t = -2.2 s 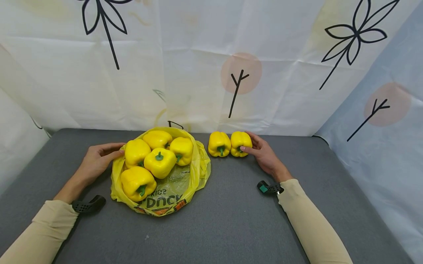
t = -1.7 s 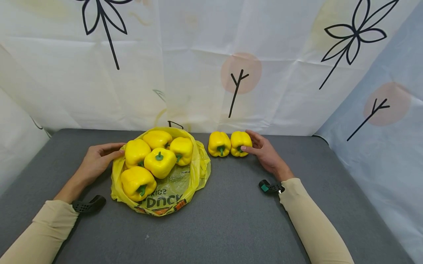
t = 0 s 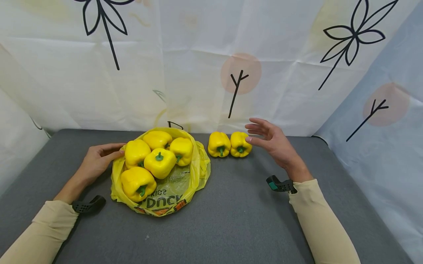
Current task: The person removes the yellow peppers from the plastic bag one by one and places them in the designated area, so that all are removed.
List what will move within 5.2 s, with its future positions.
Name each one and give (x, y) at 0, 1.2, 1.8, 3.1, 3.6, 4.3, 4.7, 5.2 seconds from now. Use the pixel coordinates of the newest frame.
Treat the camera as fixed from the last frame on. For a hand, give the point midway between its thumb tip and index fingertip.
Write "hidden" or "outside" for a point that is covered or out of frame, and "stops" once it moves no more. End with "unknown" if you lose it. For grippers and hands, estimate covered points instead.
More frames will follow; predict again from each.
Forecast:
right hand: (248, 129) (214, 149) (201, 159) (151, 181) (136, 172) (119, 177) (121, 179) (124, 183)

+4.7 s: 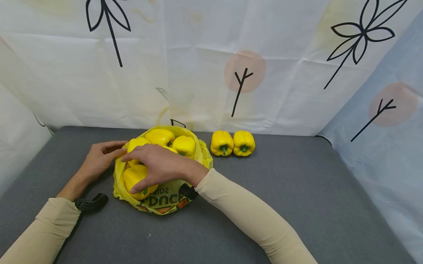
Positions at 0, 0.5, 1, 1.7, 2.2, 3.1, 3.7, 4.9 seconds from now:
yellow bell pepper: (139, 182) (139, 181) (140, 181) (140, 182) (140, 183) (131, 172) (149, 159) (231, 140)
right hand: (123, 177) (126, 181) (128, 183) (128, 185) (130, 186) (124, 170) (150, 156) (234, 136)

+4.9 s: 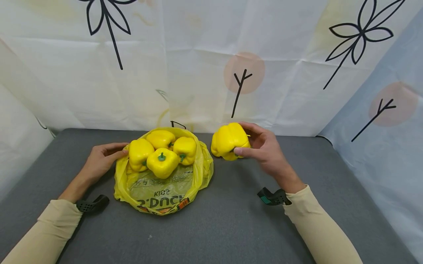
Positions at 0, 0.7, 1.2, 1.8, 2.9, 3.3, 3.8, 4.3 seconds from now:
yellow bell pepper: (231, 141) (257, 131) (270, 131) (269, 141) (266, 145) stops
right hand: (234, 136) (261, 126) (273, 126) (272, 136) (268, 139) stops

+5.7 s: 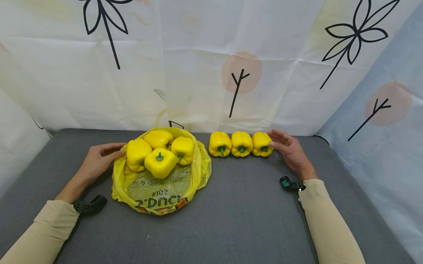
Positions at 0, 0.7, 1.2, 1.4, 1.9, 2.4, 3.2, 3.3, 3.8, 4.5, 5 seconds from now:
right hand: (271, 136) (276, 129) (270, 126) (266, 127) (253, 131) (241, 137) (231, 145) (231, 146) (226, 151) (212, 151) (187, 145)

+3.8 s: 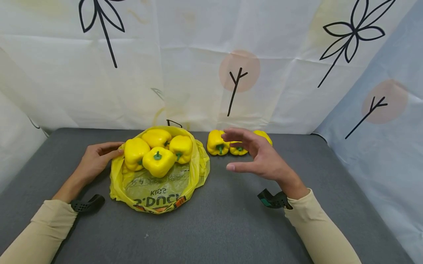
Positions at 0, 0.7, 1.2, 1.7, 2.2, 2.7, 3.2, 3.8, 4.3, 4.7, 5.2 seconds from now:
yellow bell pepper: (159, 161) (159, 161) (159, 161) (159, 161) (159, 161) (159, 161) (159, 161) (158, 162) (156, 166) (155, 168) (154, 175)
right hand: (224, 150) (210, 150) (186, 144) (177, 144) (173, 147) (166, 154) (161, 159) (157, 163) (156, 166) (155, 167) (153, 174)

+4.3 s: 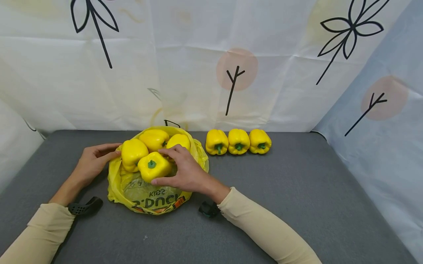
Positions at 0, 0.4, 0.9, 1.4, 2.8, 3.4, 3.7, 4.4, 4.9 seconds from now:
yellow bell pepper: (155, 167) (154, 169) (152, 176) (151, 182) (151, 188) (151, 189) (152, 186) (154, 178) (162, 175)
right hand: (153, 167) (152, 168) (151, 175) (149, 182) (147, 184) (150, 182) (151, 179) (154, 172) (162, 169)

